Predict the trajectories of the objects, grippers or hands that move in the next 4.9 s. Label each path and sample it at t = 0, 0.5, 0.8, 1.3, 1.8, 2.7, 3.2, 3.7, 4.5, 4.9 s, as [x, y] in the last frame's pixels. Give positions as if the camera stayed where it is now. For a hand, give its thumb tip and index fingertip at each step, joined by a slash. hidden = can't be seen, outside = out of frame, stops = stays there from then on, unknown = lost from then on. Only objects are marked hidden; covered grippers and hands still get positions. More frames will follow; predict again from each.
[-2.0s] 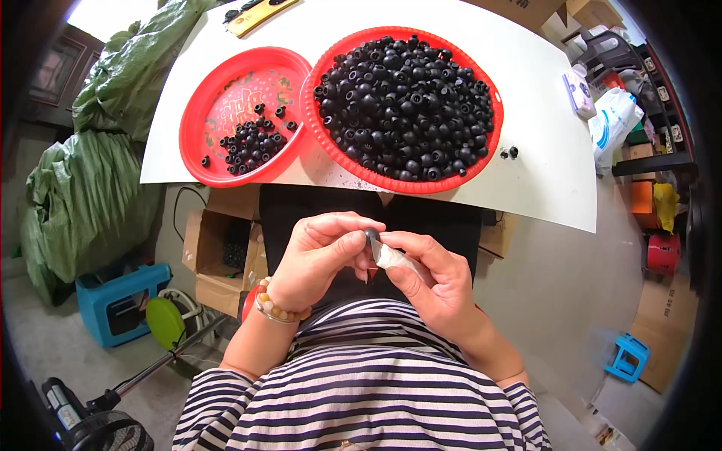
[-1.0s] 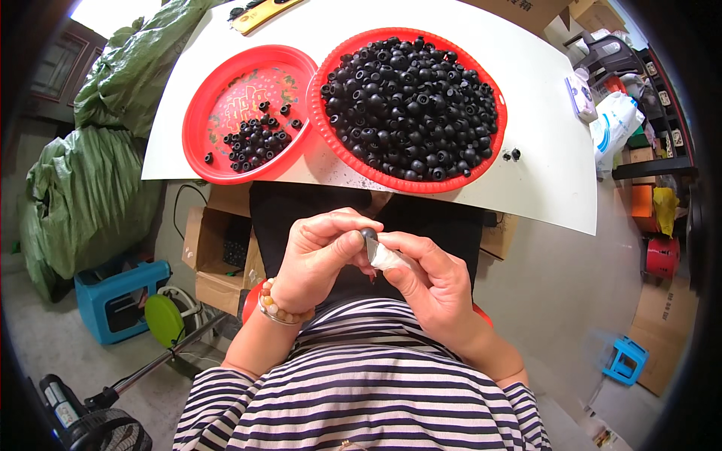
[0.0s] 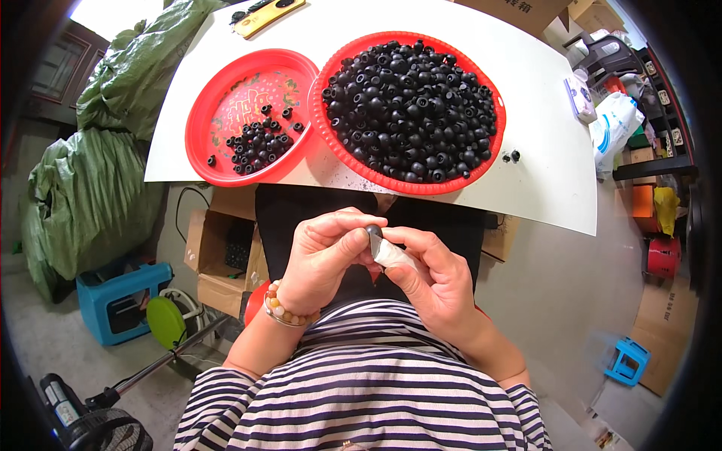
small blade with white taped handle: [389, 253] [407, 230] [397, 220] [411, 212] [387, 242] [386, 248] [407, 228] [414, 232] [399, 253] [393, 258]
left hand: [366, 234]/[381, 223] [362, 229]/[380, 220] [370, 236]/[386, 231] [363, 232]/[381, 224] [258, 159]/[254, 148] [343, 100]/[341, 88] [378, 191]/[366, 176] [394, 258]/[394, 241] [367, 243]/[371, 226] [367, 244]/[371, 227]
right hand: [389, 269]/[385, 237] [428, 237]/[398, 221] [389, 238]/[387, 210] [398, 228]/[393, 210] [377, 258]/[372, 247] [374, 262]/[367, 252] [399, 237]/[383, 231] [409, 237]/[395, 251] [402, 266]/[390, 234] [394, 273]/[389, 238]

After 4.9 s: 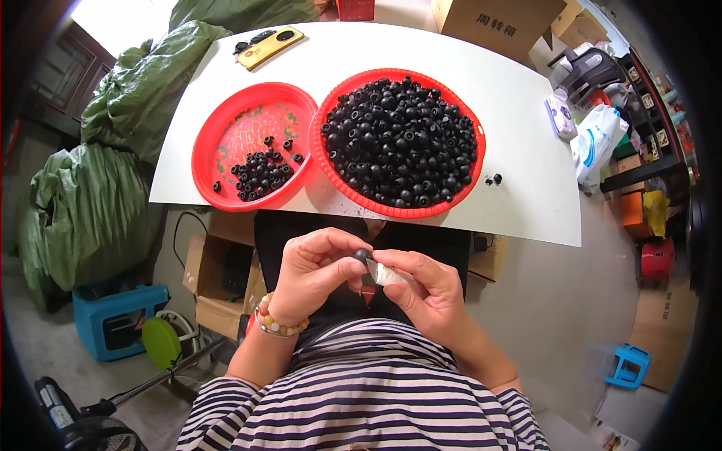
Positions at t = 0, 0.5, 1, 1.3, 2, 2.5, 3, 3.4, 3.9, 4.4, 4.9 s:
small blade with white taped handle: [385, 274] [382, 271] [383, 276] [386, 274] [387, 276] [390, 264] [400, 238] [406, 238] [390, 260] [383, 270] [382, 270]
black plastic bead: [361, 256] [362, 263] [361, 256] [363, 262] [364, 259] [366, 261] [375, 269] [360, 254] hidden hidden hidden
left hand: [361, 263]/[365, 248] [363, 267]/[366, 254] [356, 261]/[361, 247] [362, 267]/[368, 253] [365, 268]/[369, 252] [362, 267]/[368, 255] [374, 274]/[376, 262] [358, 255]/[360, 242] [252, 182]/[243, 171] [360, 180]/[358, 160] [351, 185]/[352, 172]
right hand: [386, 287]/[380, 256] [384, 285]/[377, 258] [383, 289]/[378, 259] [385, 288]/[379, 260] [388, 288]/[381, 262] [404, 270]/[386, 256] [386, 252]/[385, 233] [390, 251]/[387, 237] [378, 273]/[374, 263] [371, 282]/[368, 272] [371, 282]/[368, 273]

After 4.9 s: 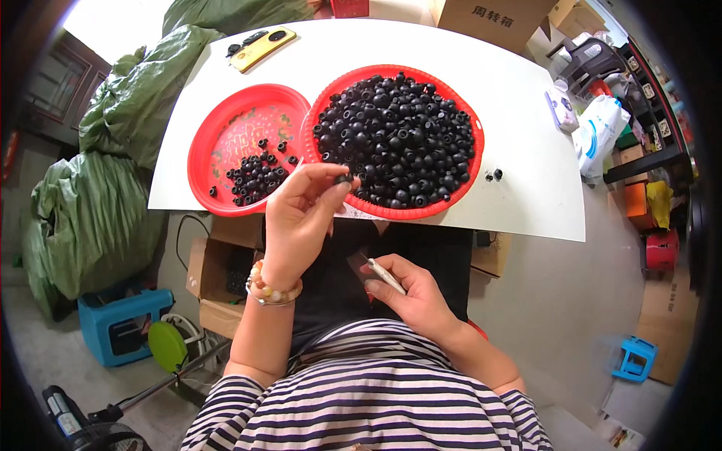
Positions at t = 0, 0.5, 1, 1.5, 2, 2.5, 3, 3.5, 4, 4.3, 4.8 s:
small blade with white taped handle: [380, 272] [389, 257] [382, 280] [378, 283] [377, 284] [378, 282] [377, 280] [382, 266] [395, 235] [398, 237] [380, 273]
black plastic bead: [343, 180] [341, 241] [355, 261] [358, 265] [359, 267] [359, 266] [359, 261] [359, 257] [371, 261] [373, 259] [359, 255]
left hand: [345, 187]/[346, 173] [347, 250]/[349, 232] [358, 270]/[371, 246] [361, 274]/[373, 252] [362, 276]/[374, 255] [361, 272]/[379, 253] [355, 264]/[377, 248] [356, 259]/[376, 241] [367, 264]/[384, 253] [368, 263]/[384, 251] [353, 259]/[363, 245]
right hand: [369, 285]/[366, 275] [392, 271]/[380, 253] [390, 290]/[384, 255] [383, 293]/[373, 268] [380, 295]/[374, 271] [384, 293]/[375, 269] [384, 291]/[375, 265] [394, 275]/[380, 256] [378, 252]/[380, 217] [385, 247]/[386, 213] [382, 285]/[375, 257]

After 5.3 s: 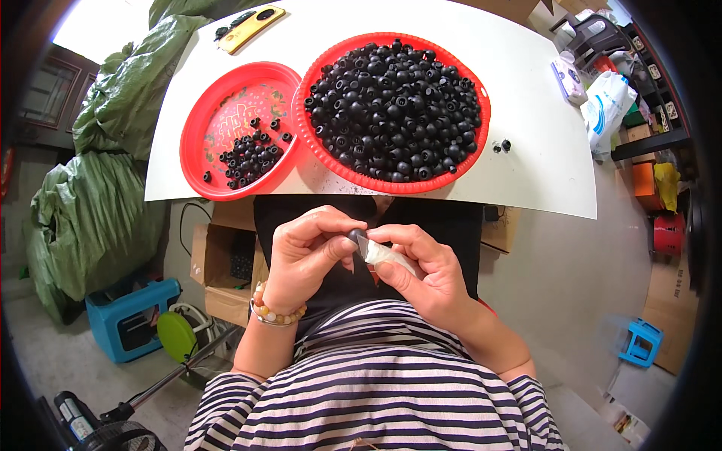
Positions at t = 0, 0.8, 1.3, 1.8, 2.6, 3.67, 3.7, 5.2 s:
small blade with white taped handle: [381, 254] [391, 232] [398, 242] [397, 240] [386, 258] [382, 256] [382, 255] [379, 248]
black plastic bead: [357, 237] [357, 228] [374, 247] [368, 246] [364, 241] [361, 245] [362, 243] hidden
left hand: [353, 241]/[361, 225] [349, 231]/[365, 223] [360, 243]/[375, 244] [352, 239]/[375, 251] [346, 233]/[368, 242] [351, 240]/[367, 254] [350, 238]/[368, 253] [238, 160]/[226, 153]
right hand: [381, 269]/[371, 239] [391, 252]/[384, 225] [378, 258]/[376, 246] [396, 252]/[380, 239] [386, 274]/[377, 238] [385, 269]/[373, 240] [387, 266]/[372, 237] [366, 258]/[368, 261]

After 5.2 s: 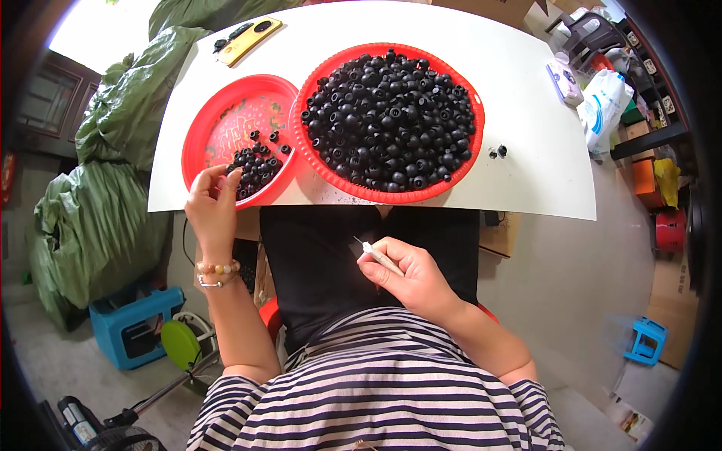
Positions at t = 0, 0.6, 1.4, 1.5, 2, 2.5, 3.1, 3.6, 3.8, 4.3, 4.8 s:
small blade with white taped handle: [377, 256] [382, 259] [390, 254] [386, 261] [380, 272] [376, 277] [375, 279] [384, 252] [391, 238] [388, 231] [376, 270]
black plastic bead: hidden hidden [350, 243] [349, 245] [354, 258] [353, 263] [350, 267] [346, 254] [350, 257] stops
left hand: [239, 172]/[228, 165] [364, 163]/[357, 146] [355, 257]/[356, 233] [356, 259]/[354, 237] [360, 270]/[356, 249] [359, 275]/[356, 255] [359, 280]/[355, 261] [350, 265]/[353, 248] [353, 266]/[359, 250] [348, 253]/[365, 255] [340, 246]/[362, 250]
right hand: [364, 266]/[367, 269] [370, 272]/[371, 266] [397, 266]/[383, 248] [393, 270]/[382, 246] [383, 285]/[373, 257] [380, 288]/[369, 262] [381, 289]/[369, 265] [398, 259]/[375, 249] [390, 257]/[379, 238] [388, 245]/[372, 234] [381, 283]/[370, 254]

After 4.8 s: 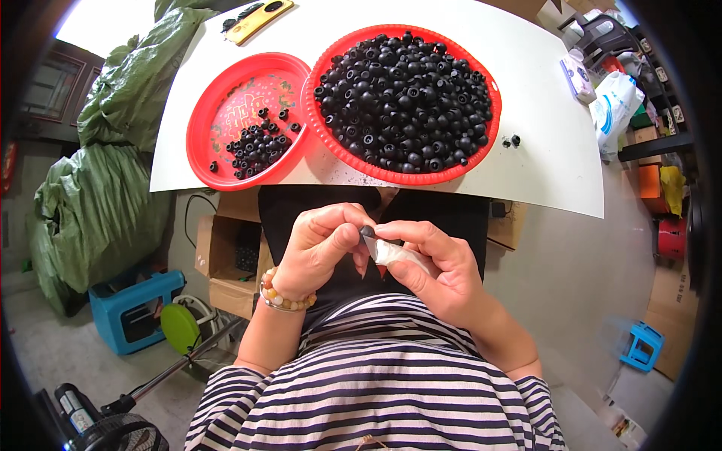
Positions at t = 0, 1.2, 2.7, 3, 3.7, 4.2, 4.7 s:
small blade with white taped handle: [389, 253] [389, 214] [392, 234] [393, 238] [389, 245] [390, 243] [394, 240]
black plastic bead: [367, 232] [365, 229] hidden [230, 117] stops
black plastic bead: hidden hidden hidden hidden [368, 141] [340, 171] [355, 223]
left hand: [352, 227]/[374, 232] [351, 219]/[372, 235] [285, 149]/[278, 136] [367, 150]/[367, 135] [372, 146]/[364, 135] [330, 169]/[332, 152] [348, 230]/[353, 213]
right hand: [394, 266]/[383, 236] [403, 219]/[382, 190] [381, 247]/[375, 239] [382, 250]/[376, 241] [382, 258]/[375, 250] [383, 256]/[375, 247] [398, 256]/[389, 226]

